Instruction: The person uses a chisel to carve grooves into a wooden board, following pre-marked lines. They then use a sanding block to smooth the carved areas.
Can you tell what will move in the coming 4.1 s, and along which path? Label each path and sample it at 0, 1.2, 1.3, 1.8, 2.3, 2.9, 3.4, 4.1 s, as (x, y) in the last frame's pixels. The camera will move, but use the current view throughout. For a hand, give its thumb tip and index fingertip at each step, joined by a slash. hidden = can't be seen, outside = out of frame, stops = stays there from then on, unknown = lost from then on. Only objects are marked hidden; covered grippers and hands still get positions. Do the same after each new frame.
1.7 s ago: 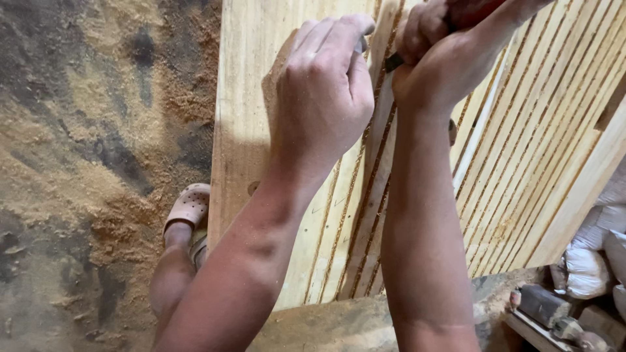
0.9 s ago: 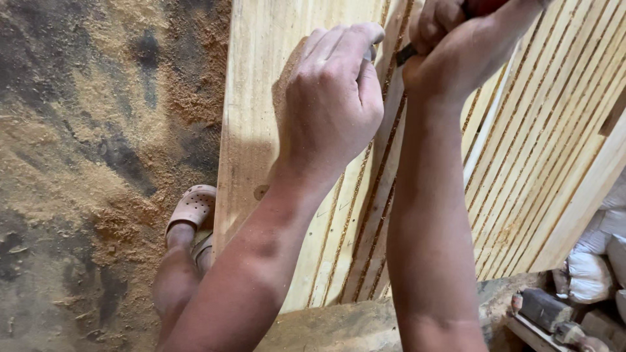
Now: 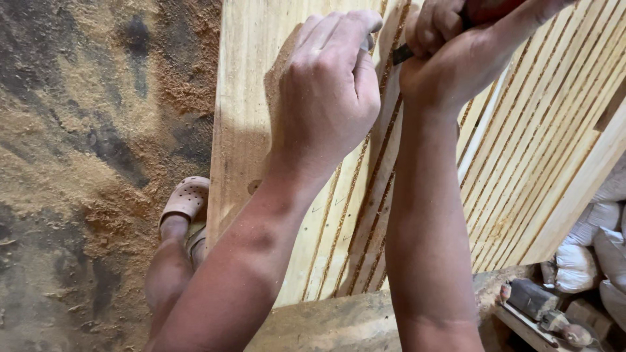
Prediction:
red-handled chisel: (485, 10) (488, 57) (484, 47) (402, 57) (468, 25) (469, 34) (470, 37) (404, 65)
left hand: (353, 45)/(375, 22) (356, 50)/(373, 24) (357, 52)/(373, 26) (357, 47)/(369, 28) (355, 47)/(369, 22) (354, 51)/(361, 42) (354, 50)/(367, 30) (362, 58)/(372, 48)
right hand: (557, 13)/(466, 35) (552, 85)/(464, 49) (560, 71)/(462, 51) (533, 9)/(458, 45) (535, 23)/(449, 37) (529, 37)/(451, 49) (534, 39)/(449, 65) (463, 1)/(457, 43)

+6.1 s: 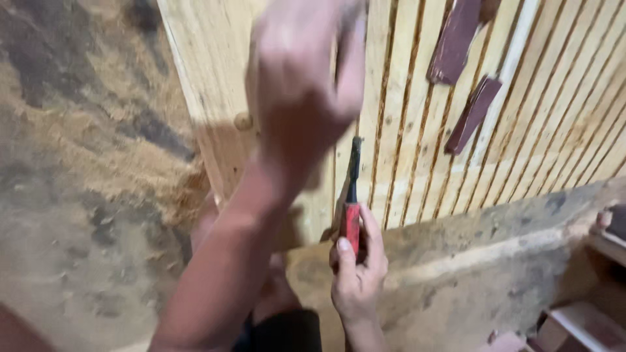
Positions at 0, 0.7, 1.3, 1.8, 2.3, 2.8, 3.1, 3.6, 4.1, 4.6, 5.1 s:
red-handled chisel: (352, 210) (353, 217) (347, 223) (349, 219) (350, 218) (352, 206) (353, 198) (351, 197) (353, 191) (352, 186) (348, 184)
right hand: (345, 243)/(363, 209) (345, 241)/(358, 219) (339, 241)/(354, 218) (345, 235)/(355, 213) (344, 235)/(354, 212) (345, 226)/(357, 202) (349, 219)/(359, 194) (352, 209)/(359, 187) (348, 209)/(359, 186) (347, 206)/(358, 185) (345, 197)/(356, 171)

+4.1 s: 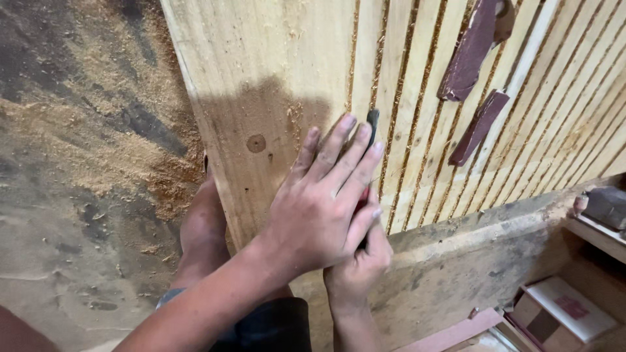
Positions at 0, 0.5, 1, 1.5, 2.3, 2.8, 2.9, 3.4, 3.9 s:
red-handled chisel: (365, 195) (364, 190) (361, 189) (365, 175) (361, 176) (364, 168) (369, 156) (362, 167) (368, 143)
left hand: (377, 209)/(376, 144) (377, 207)/(376, 140) (373, 202)/(369, 137) (371, 198)/(369, 130) (377, 186)/(375, 113) (378, 182)/(373, 105) (380, 180)/(373, 101) (379, 178)/(375, 97) (390, 159)/(380, 78)
right hand: (359, 213)/(369, 187) (358, 210)/(369, 185) (358, 202)/(368, 173) (360, 201)/(368, 170) (362, 188)/(369, 157) (361, 182)/(369, 150) (359, 184)/(368, 151) (363, 175)/(370, 143) (365, 169)/(371, 136)

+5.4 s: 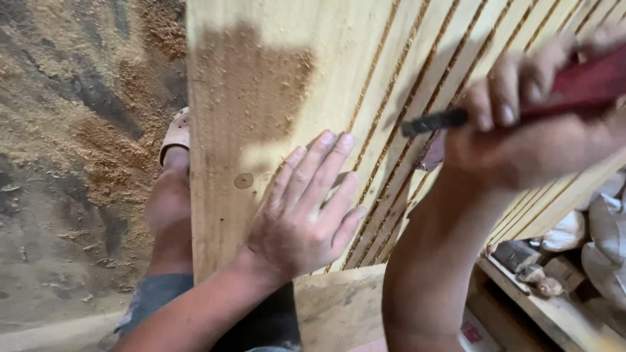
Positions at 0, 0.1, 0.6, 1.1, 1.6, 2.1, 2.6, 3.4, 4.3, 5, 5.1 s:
red-handled chisel: (562, 90) (551, 62) (548, 30) (530, 69) (504, 187) (533, 209) (512, 208) (496, 215) (524, 180) (535, 185) (535, 158)
left hand: (359, 207)/(351, 174) (359, 206)/(348, 181) (356, 195)/(347, 171) (350, 195)/(344, 170) (347, 199)/(342, 180) (346, 190)/(340, 172) (346, 183)/(338, 165) (348, 184)/(343, 167) (355, 188)/(349, 174) (352, 189)/(349, 169) (351, 187)/(348, 168)
right hand: outside/(576, 67) outside/(556, 43) outside/(542, 2) outside/(523, 50) (537, 252)/(475, 160) (545, 195)/(490, 167) (531, 196)/(469, 162) (493, 181)/(459, 179) (565, 195)/(493, 155) (607, 192)/(524, 179) (590, 173)/(527, 157)

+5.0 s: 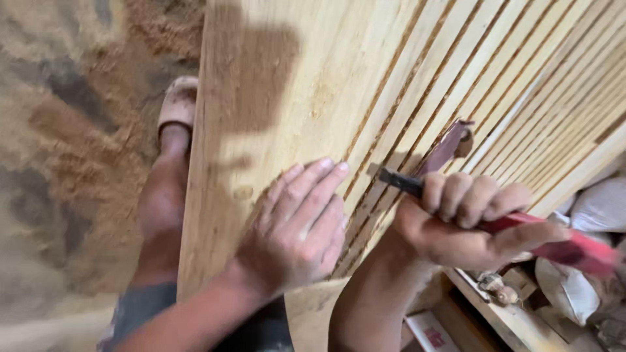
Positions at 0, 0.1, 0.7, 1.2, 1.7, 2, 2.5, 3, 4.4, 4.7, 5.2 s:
red-handled chisel: (509, 223) (511, 196) (484, 158) stops
narrow folded maroon sandpaper: hidden (408, 217) (408, 217) (368, 226) (331, 238) (332, 239) (357, 187) (350, 171) (345, 190) (389, 146) (343, 202)
left hand: (339, 213)/(337, 193) (338, 211)/(336, 192) (310, 191)/(324, 172) (289, 62)/outside (280, 30)/outside (287, 30)/outside (290, 32)/outside (291, 30)/outside (289, 46)/outside (289, 55)/(223, 2) (289, 52)/(225, 1)
right hand: (571, 236)/(500, 217) (557, 216)/(503, 195) (463, 186)/(475, 185) (364, 224)/(366, 209) (318, 215)/(328, 220) (325, 215)/(326, 216) (354, 163)/(357, 159) (352, 151)/(345, 152) (348, 169)/(340, 169) (364, 154)/(364, 148) (343, 180)/(340, 177)

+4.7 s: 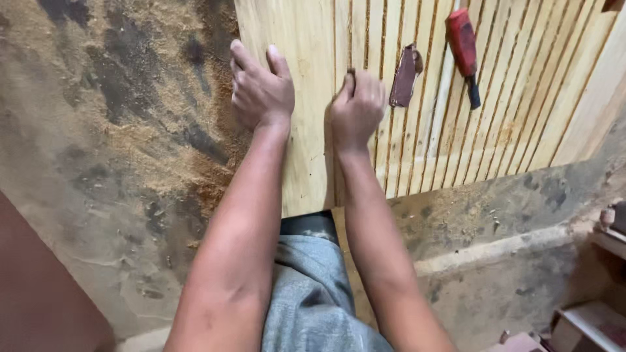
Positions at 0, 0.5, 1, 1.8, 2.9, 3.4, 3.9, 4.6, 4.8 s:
narrow folded maroon sandpaper: (351, 77) (351, 140) (352, 139) hidden hidden hidden (354, 108) (348, 195) (347, 203)
left hand: (269, 57)/(232, 50) (268, 56)/(233, 50) (269, 57)/(233, 51) (271, 56)/(233, 50) (271, 58)/(232, 50) (268, 61)/(233, 51) (266, 58)/(228, 50) (265, 75)/(227, 68) (263, 75)/(230, 67)
right hand: (349, 98)/(348, 95) (353, 129)/(350, 129) (353, 121)/(348, 120) unknown

